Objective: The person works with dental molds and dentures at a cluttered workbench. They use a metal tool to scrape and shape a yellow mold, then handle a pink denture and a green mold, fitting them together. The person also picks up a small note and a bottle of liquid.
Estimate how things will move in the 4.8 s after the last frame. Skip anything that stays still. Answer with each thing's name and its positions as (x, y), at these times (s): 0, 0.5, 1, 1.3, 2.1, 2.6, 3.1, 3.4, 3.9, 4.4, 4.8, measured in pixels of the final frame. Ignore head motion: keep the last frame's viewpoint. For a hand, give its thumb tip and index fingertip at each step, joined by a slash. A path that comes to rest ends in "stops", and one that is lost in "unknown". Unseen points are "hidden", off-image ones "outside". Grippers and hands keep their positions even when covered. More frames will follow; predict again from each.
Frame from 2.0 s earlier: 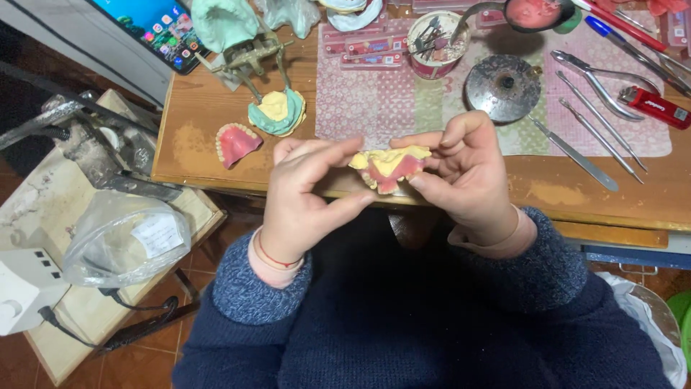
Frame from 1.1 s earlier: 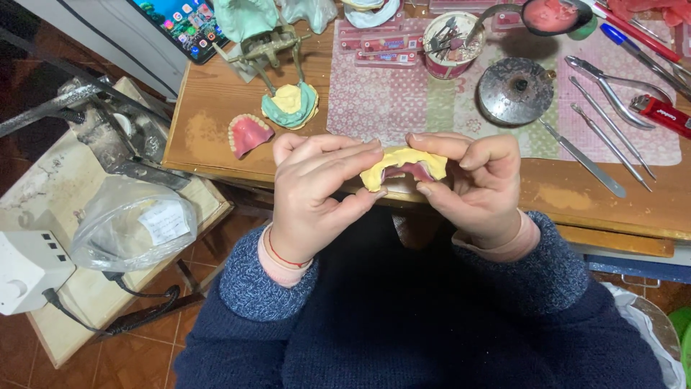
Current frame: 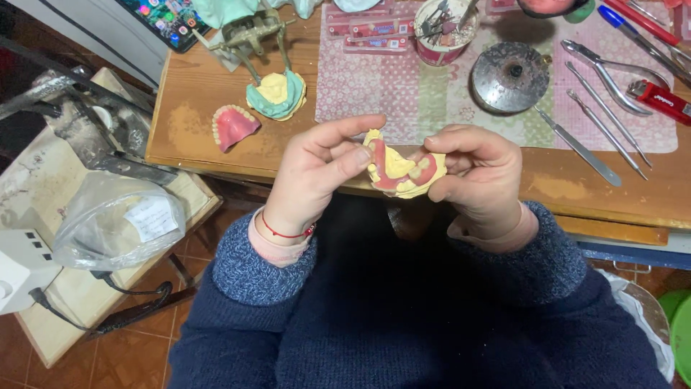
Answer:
yellow plaster dental mold: (404, 173) (406, 175) (409, 177) (413, 184) (415, 186) (423, 154) (413, 151) (416, 144) (417, 140) (407, 150) (250, 260)
small pink partial denture: (399, 177) (402, 180) (405, 180) (409, 176) (409, 177) (415, 144) (377, 116) (363, 110) (365, 116) (372, 115) (378, 115)
left hand: (366, 155)/(380, 121) (369, 152)/(385, 124) (370, 157)/(379, 118) (397, 214)/(393, 172) (394, 209)/(395, 177) (411, 181)/(409, 146) (375, 143)/(378, 122) (360, 132)/(357, 114) (369, 139)/(363, 112) (374, 189)/(346, 125) (252, 278)/(235, 254)
right hand: (436, 193)/(433, 144) (438, 200)/(434, 149) (443, 200)/(437, 149) (442, 199)/(440, 147) (443, 201)/(440, 153) (424, 175)/(440, 104) (423, 173)/(434, 101) (438, 167)/(457, 89) (432, 166)/(461, 88) (414, 176)/(433, 116) (312, 249)/(290, 191)

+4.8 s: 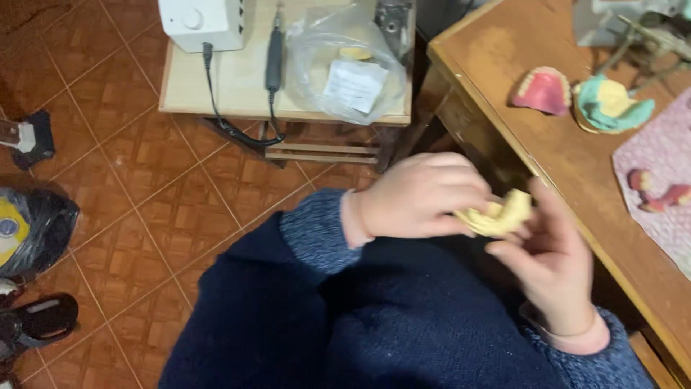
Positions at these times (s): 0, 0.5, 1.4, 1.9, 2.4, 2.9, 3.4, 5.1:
yellow plaster dental mold: (497, 217) (366, 60) hidden hidden hidden hidden hidden hidden
clear plastic bag with paper note: (345, 67) (345, 67) (329, 79) (491, 257) outside outside outside hidden
left hand: (472, 229)/(492, 201) (341, 68)/(343, 59) (280, 89)/(281, 91) (436, 188)/(421, 192) outside/(647, 366) outside outside (575, 329)/(589, 325)
right hand: (502, 247)/(540, 190) (398, 213)/(396, 185) (393, 111)/(389, 101) (593, 307)/(591, 309) outside outside outside unknown

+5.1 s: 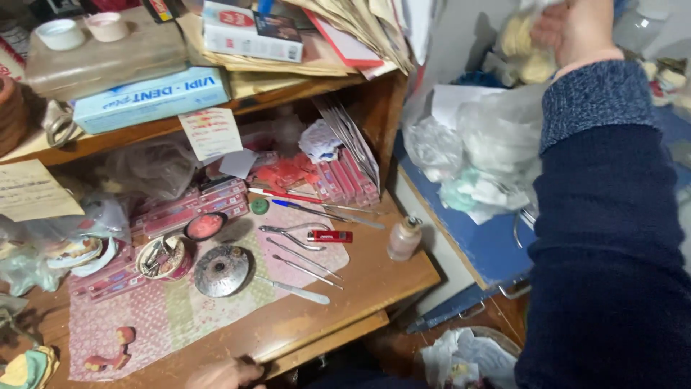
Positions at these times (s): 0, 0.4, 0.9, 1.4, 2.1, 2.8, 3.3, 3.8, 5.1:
clear plastic bag with paper note: (527, 45) (505, 42) hidden hidden hidden hidden hidden hidden hidden
small plastic bottle with nozzle: (405, 239) (405, 239) (405, 239) (405, 239) (352, 248) (238, 294) (360, 244) (352, 243) (352, 243)
left hand: (256, 379)/(258, 361) (258, 376)/(251, 364) outside/(256, 388) outside outside outside outside outside outside
right hand: outside (512, 38)/(511, 31) unknown

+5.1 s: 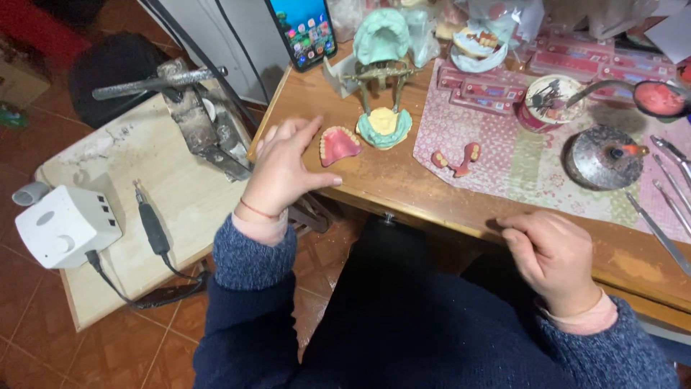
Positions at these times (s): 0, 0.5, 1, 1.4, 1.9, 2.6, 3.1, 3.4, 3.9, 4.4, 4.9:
pink full upper denture: (339, 145) (359, 145) outside outside outside outside outside outside (480, 217) (346, 210) (306, 202)
left hand: (337, 182)/(316, 113) (360, 179)/(358, 120) (621, 346)/outside (610, 382)/(680, 374) (528, 316)/(563, 295) (595, 308)/(634, 284) (578, 315)/(605, 291) (566, 295)/(596, 259) (457, 257)/(467, 184) (342, 252)/(328, 182) (297, 220)/(278, 194)
right hand: (505, 228)/(505, 223) (503, 212)/(501, 208) outside outside outside outside outside outside (518, 221)/(489, 193) (375, 207)/(352, 190) (331, 204)/(321, 192)

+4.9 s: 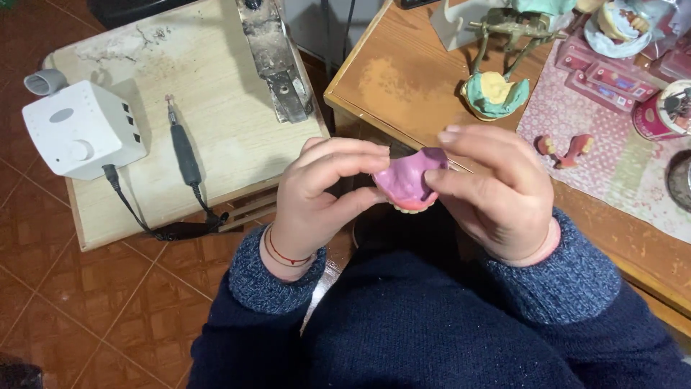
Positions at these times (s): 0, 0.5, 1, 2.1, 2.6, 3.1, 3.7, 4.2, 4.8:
pink full upper denture: (410, 179) (417, 194) (560, 159) (584, 162) (578, 158) (582, 156) (587, 153) stops
articulator upper arm with green mold: (540, 6) (540, 6) (540, 6) (540, 6) outside (419, 15) (316, 138) (393, 149) (256, 121)
articulator base with green-yellow mold: (494, 94) (494, 94) (494, 94) (494, 94) (480, 101) (441, 127) (365, 208) (422, 195) (405, 132)
left hand: (387, 196)/(381, 161) (388, 194)/(393, 157) (348, 111)/(330, 118) (340, 94)/(311, 70) (533, 33)/outside (431, 43)/outside (344, 145)/(316, 105) (423, 154)/(398, 111) (257, 118)/(241, 90)
right hand: (430, 188)/(432, 172) (438, 191)/(441, 191) (573, 187)/(598, 174) (591, 192)/(609, 189) (594, 190)/(619, 167) (533, 161)/(541, 142) (442, 103)/(448, 88) (459, 113)/(427, 124) (427, 56)/(410, 70)

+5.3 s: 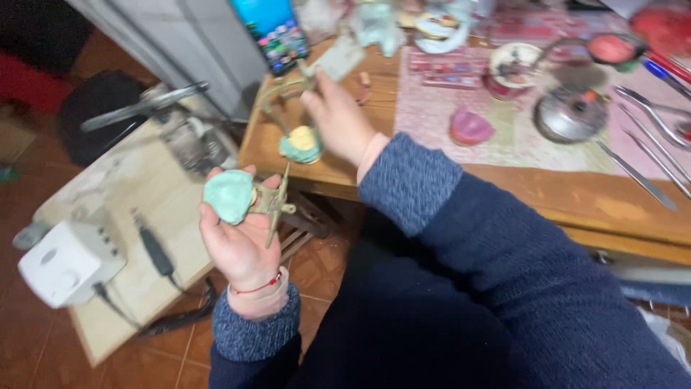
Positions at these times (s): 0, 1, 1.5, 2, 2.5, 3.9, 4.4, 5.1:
pink full upper denture: (471, 126) (329, 253) (479, 187) (507, 194) (506, 211) (441, 166) (448, 167) (455, 164)
articulator upper arm with green mold: (229, 194) (206, 208) (374, 158) (513, 172) (512, 196) (465, 157) (486, 163) (480, 164)
articulator base with green-yellow mold: (301, 144) (356, 157) stops
left hand: (200, 205)/(220, 170) (187, 230)/(210, 182) (346, 153)/(376, 134) (522, 226)/(518, 146) (539, 235)/(551, 170) (460, 161)/(465, 139) (469, 166)/(473, 143) (467, 186)/(461, 137)
right hand: (308, 99)/(311, 72) (347, 248)/(335, 237) (505, 189)/(500, 169) (538, 187)/(552, 170) (526, 196)/(559, 190) (575, 202)/(597, 126) (536, 196)/(564, 150) (521, 167)/(517, 156)

